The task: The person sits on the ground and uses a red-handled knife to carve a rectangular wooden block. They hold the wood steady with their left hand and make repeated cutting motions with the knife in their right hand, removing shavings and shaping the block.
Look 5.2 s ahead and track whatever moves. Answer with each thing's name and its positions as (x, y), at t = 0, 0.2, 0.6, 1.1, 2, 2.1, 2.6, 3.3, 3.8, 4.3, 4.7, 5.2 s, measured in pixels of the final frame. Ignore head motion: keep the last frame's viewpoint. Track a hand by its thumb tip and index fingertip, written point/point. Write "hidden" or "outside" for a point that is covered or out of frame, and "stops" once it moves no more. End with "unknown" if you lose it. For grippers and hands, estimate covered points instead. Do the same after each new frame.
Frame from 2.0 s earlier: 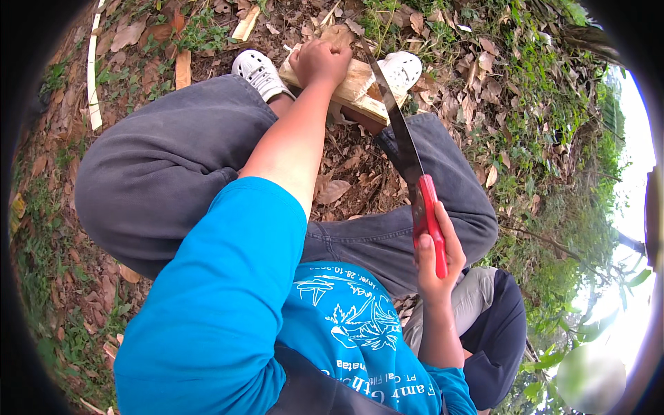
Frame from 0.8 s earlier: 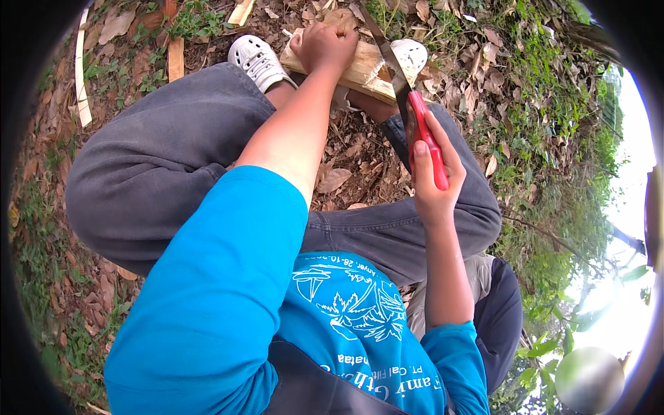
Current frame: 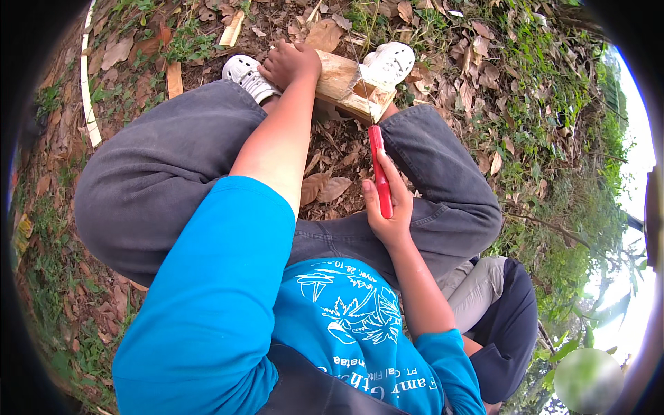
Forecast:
red-handled hand saw: (375, 131) (387, 150) (393, 135) (378, 119) (391, 106) (392, 106) (391, 98) (425, 178) (397, 95) (373, 120) (376, 131) (398, 101)
rectangular wooden block with a notch: (334, 80) (338, 78) (340, 81) (342, 75) (343, 67) (345, 71) (347, 68) (336, 73) (338, 69) (330, 69) (337, 74) (337, 70)
left hand: (299, 43)/(281, 41) (301, 42)/(282, 42) (313, 45)/(285, 42) (311, 42)/(288, 45) (312, 36)/(287, 43) (313, 39)/(289, 45) (316, 39)/(288, 45) (310, 39)/(283, 44) (312, 38)/(282, 45) (321, 37)/(297, 30) (327, 42)/(306, 38) (331, 40)/(313, 40)
right hand: (365, 182)/(380, 150) (380, 208)/(399, 175) (408, 193)/(420, 161) (371, 174)/(384, 143) (394, 163)/(406, 132) (395, 163)/(409, 131) (403, 157)/(414, 122) (437, 247)/(453, 210) (405, 146)/(412, 112) (367, 172)/(376, 140) (371, 184)/(382, 157) (401, 148)/(410, 122)

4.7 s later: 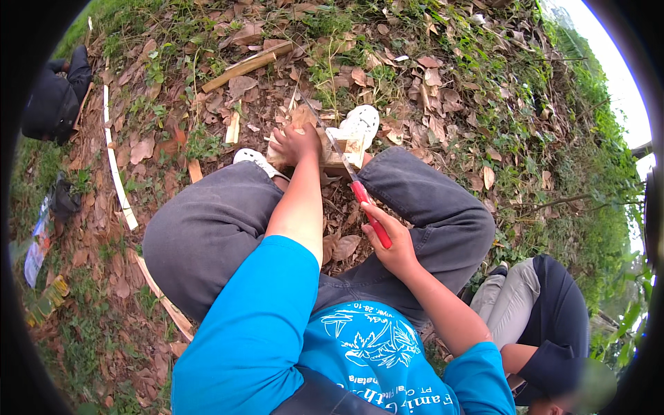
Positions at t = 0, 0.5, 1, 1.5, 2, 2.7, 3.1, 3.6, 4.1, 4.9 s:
red-handled hand saw: (356, 185) (355, 154) (339, 136) (339, 143) (366, 179) (354, 172) (379, 194) (362, 165) (367, 172) (469, 108)
rectangular wooden block with a notch: (323, 149) (321, 146) (321, 147) (321, 147) (322, 150) (323, 149) (324, 148) (323, 142) (310, 139) (318, 169)
left hand: (306, 125)/(291, 125) (309, 121)/(296, 125) (309, 122)/(298, 124) (311, 122)/(301, 125) (308, 124)/(300, 126) (306, 123)/(298, 124) (310, 122)/(304, 125) (308, 115)/(296, 121) (299, 138)/(287, 123) (310, 179)/(311, 148)
right hand: (365, 230)/(365, 204) (369, 189)/(370, 166) (350, 165)/(349, 144) (349, 176)/(348, 155) (389, 221)/(386, 194) (365, 216)/(362, 194) (401, 241)/(397, 218) (378, 207)/(375, 183) (378, 211)/(379, 189) (466, 120)/(454, 56)

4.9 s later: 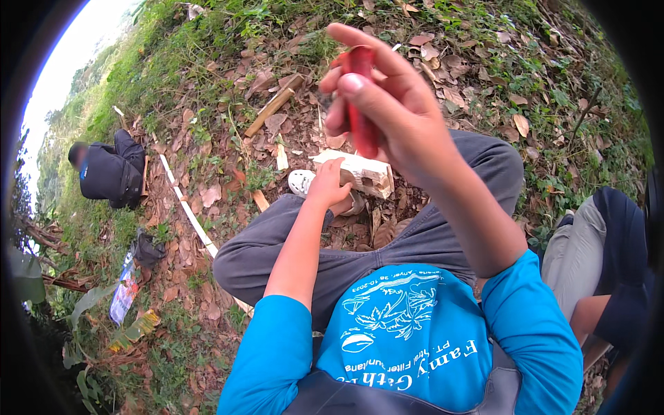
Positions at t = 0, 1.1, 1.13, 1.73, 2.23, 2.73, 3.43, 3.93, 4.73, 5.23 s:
red-handled hand saw: (360, 67) (484, 111) (484, 111) (481, 100) (375, 58) (331, 56) (314, 104) (319, 125) (286, 169) (298, 173)
rectangular wooden block with a notch: (355, 172) (342, 176) (341, 175) (288, 146) (336, 168) (325, 168) (322, 169) (322, 167) (316, 167) (307, 168)
left hand: (350, 184)/(342, 157) (346, 193)/(349, 165) (345, 192)/(348, 164) (271, 141)/(281, 142) (336, 160)/(301, 146) (295, 170)/(276, 143) (290, 173)/(280, 166) (293, 171)/(283, 166) (294, 173)/(283, 165) (300, 176)/(277, 170)
right hand: (343, 81)/(332, 39) (515, 117)/(499, 103) (515, 118)/(499, 103) (539, 103)/(511, 72) (427, 19)/(397, 8) (336, 44)/(323, 24) (330, 103)/(344, 80) (327, 119)/(344, 101) (299, 172)/(304, 158) (313, 178)/(314, 165)

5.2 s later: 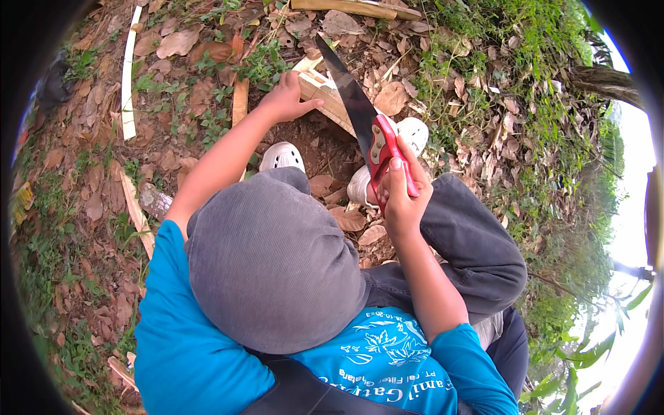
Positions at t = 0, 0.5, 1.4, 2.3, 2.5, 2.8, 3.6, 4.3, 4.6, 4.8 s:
red-handled hand saw: (371, 130) (374, 147) (362, 146) (393, 166) (397, 163) (423, 164) (382, 152) (258, 87) (248, 107) (262, 125)
rectangular wooden block with a notch: (334, 101) (327, 97) (324, 110) (336, 114) (337, 113) (335, 116) (225, 111) (222, 129) stops
left hand: (322, 103)/(294, 71) (313, 99)/(283, 75) (300, 106)/(281, 102) (313, 105)/(308, 93) (317, 111)/(299, 99) (348, 120)/(337, 129) (215, 114)/(210, 101) (233, 144)/(210, 103) (231, 121)/(206, 106) (226, 119)/(202, 111)
right hand: (394, 161)/(395, 139) (408, 179)/(403, 157) (402, 184)/(402, 159) (434, 206)/(432, 179) (439, 206)/(438, 179) (458, 208)/(458, 180) (435, 194)/(430, 166) (304, 119)/(300, 84) (288, 140)/(278, 113) (298, 150)/(286, 126)

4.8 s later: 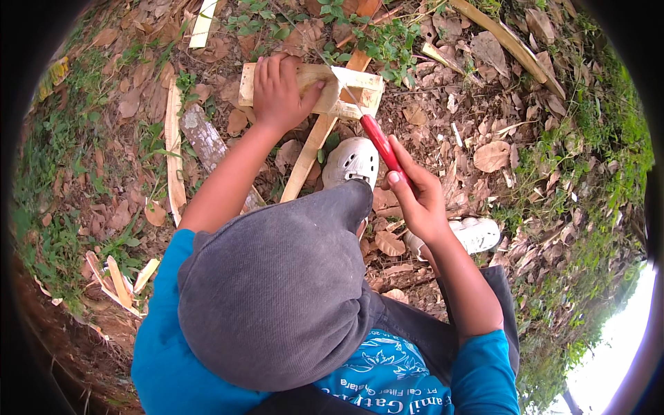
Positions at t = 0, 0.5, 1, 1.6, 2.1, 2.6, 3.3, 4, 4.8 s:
red-handled hand saw: (366, 119) (372, 103) (364, 85) (428, 212) (428, 179) (405, 173) (435, 196) (411, 199) (386, 154)
rectangular wooden block with a notch: (312, 89) (314, 83) (315, 83) (315, 85) (317, 80) (317, 79) (318, 84) (322, 82) (326, 80)
left hand: (321, 81)/(298, 58) (321, 70)/(299, 53) (321, 72)/(298, 55) (322, 71)/(304, 55) (320, 67)/(304, 50) (321, 67)/(303, 50) (322, 62)/(310, 53) (320, 62)/(317, 50) (327, 59)/(315, 51)
right hand: (392, 172)/(392, 136) (385, 141)/(391, 117) (376, 121)/(384, 99) (445, 262)/(455, 231) (443, 228)/(454, 195) (414, 256)/(428, 198) (476, 283)/(486, 228) (425, 293)/(455, 232) (397, 216)/(410, 175)

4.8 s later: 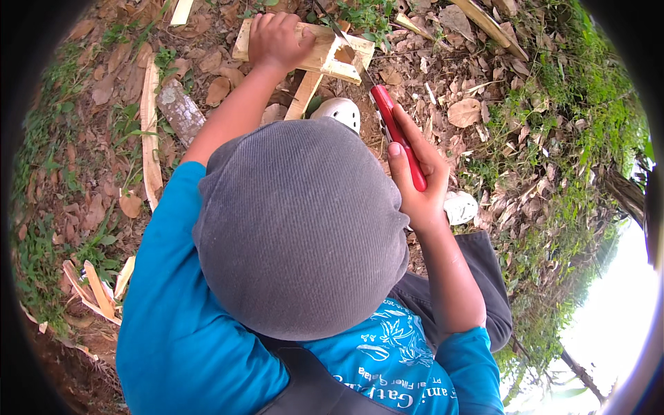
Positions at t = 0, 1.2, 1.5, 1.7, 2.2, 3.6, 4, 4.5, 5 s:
red-handled hand saw: (377, 92) (376, 98) (379, 132) (381, 130) (380, 103) (398, 149) (374, 121) (377, 152) (379, 160)
left hand: (306, 29)/(294, 23) (304, 25)/(295, 23) (306, 23)/(297, 26) (304, 23)/(295, 24) (303, 26)/(295, 27) (303, 23)/(295, 25) (305, 23)/(297, 26) (297, 42)/(291, 31) (300, 42)/(292, 31)
right hand: (393, 148)/(400, 111) (389, 157)/(396, 123) (383, 174)/(391, 141) (380, 180)/(394, 142) (391, 163)/(407, 122) (409, 212)/(420, 172) (384, 176)/(393, 140) (383, 190)/(393, 163) (382, 195)/(391, 168)

